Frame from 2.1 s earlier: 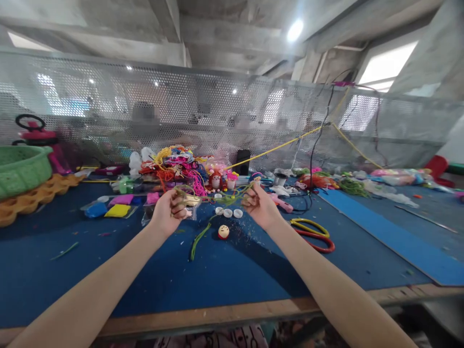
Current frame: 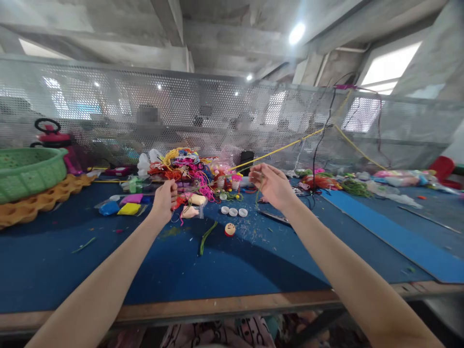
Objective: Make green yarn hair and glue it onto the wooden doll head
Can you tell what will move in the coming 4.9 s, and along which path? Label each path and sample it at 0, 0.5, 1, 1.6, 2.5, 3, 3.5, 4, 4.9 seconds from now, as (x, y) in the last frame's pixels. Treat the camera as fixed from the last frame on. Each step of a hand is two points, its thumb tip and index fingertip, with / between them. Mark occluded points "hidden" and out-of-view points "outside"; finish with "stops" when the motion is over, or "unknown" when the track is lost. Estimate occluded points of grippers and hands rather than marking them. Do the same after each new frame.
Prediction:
long green yarn strand: (218, 193) (247, 202) (251, 167) (226, 197) (226, 245) (222, 247) (224, 248) (238, 213) (268, 219)
left hand: (176, 183)/(172, 191) (194, 191)/(196, 189) (229, 184)/(225, 194) (172, 179)/(167, 187) (226, 209)/(228, 206) (228, 212)/(232, 218) (232, 216)/(231, 226) (230, 220)/(230, 228) (239, 256)/(236, 262)
right hand: (260, 165)/(255, 170) (270, 159)/(263, 163) (285, 146)/(280, 151) (285, 172)/(289, 184) (241, 206)/(240, 208) (229, 216)/(228, 225) (229, 221)/(226, 215) (260, 186)/(260, 192) (302, 167)/(306, 174)

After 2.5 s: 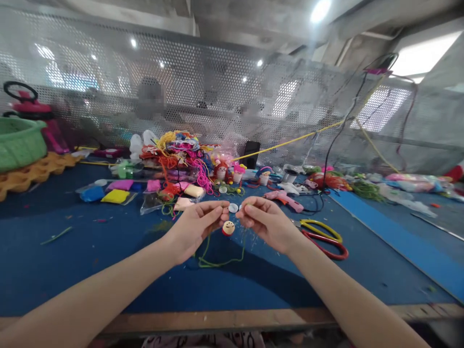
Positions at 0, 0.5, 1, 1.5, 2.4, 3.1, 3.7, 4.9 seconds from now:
long green yarn strand: (223, 253) (219, 255) (221, 256) (241, 214) (276, 223) (281, 181) (222, 204) (224, 234)
left hand: (227, 208)/(229, 204) (230, 213)/(233, 220) (234, 218)/(231, 229) (231, 222)/(230, 231) (239, 266)/(234, 271) (289, 200)/(293, 198) (197, 182)/(201, 179) (231, 224)/(229, 204)
right hand: (247, 206)/(244, 209) (230, 217)/(228, 227) (230, 223)/(226, 215) (272, 183)/(271, 190) (325, 162)/(330, 172) (317, 120)/(321, 134) (254, 190)/(258, 201) (231, 212)/(229, 218)

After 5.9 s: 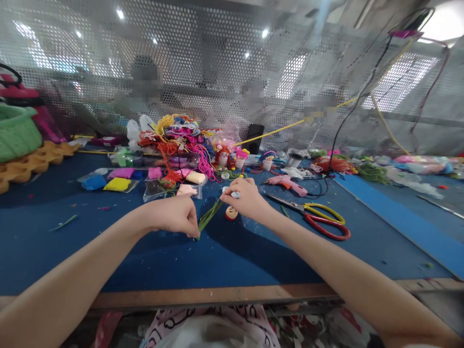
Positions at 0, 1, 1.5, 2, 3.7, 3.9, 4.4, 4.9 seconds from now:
scissors with red and yellow handles: (310, 214) (310, 214) (309, 214) (312, 243) (324, 227) (323, 229) (332, 233) (332, 233)
folded green yarn bundle: (205, 218) (227, 210) (213, 201) (204, 189) (194, 216) (203, 210) (203, 206) (212, 247)
left hand: (198, 236)/(192, 240) (233, 202)/(228, 221) (225, 197)/(227, 211) (213, 190)/(216, 199) (216, 186)/(217, 195) (219, 188)/(222, 197) (216, 187)/(223, 186) (239, 221)/(241, 224)
right hand: (222, 197)/(222, 199) (233, 200)/(234, 214) (325, 219)/(322, 217) (310, 232)/(313, 274) (328, 227)/(334, 232) (315, 220)/(312, 219) (222, 198)/(221, 217) unknown

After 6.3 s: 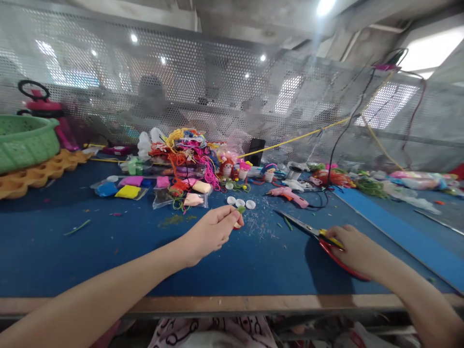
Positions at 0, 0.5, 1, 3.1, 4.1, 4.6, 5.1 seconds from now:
scissors with red and yellow handles: (323, 238) (314, 250) (296, 274) (297, 277) (296, 274) (323, 243) hidden
folded green yarn bundle: (239, 211) (231, 203) (230, 204) (231, 206) (233, 209) (234, 210) (207, 225)
left hand: (241, 210)/(240, 226) (233, 202)/(237, 210) (231, 202)/(235, 205) (231, 206)/(237, 210) (234, 212)/(237, 215) (236, 210)/(240, 221) (219, 200)/(223, 207)

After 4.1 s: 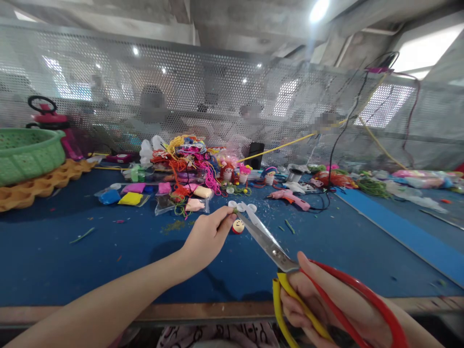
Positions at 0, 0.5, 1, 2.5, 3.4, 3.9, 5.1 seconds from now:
scissors with red and yellow handles: (297, 277) (324, 244) hidden (333, 248) stops
folded green yarn bundle: (233, 213) (234, 214) (208, 230) (212, 237) stops
short green yarn strand: (181, 210) (181, 210) (181, 210) (181, 210) (181, 210) (185, 208) (233, 194)
left hand: (234, 216)/(237, 219) (236, 214)/(240, 225) (219, 205)/(223, 212) (215, 218)/(197, 233) (184, 186)/(181, 182) (190, 190)/(189, 193) (199, 185)/(199, 187)
right hand: (300, 251)/(299, 312) (307, 231)/(318, 264) unknown

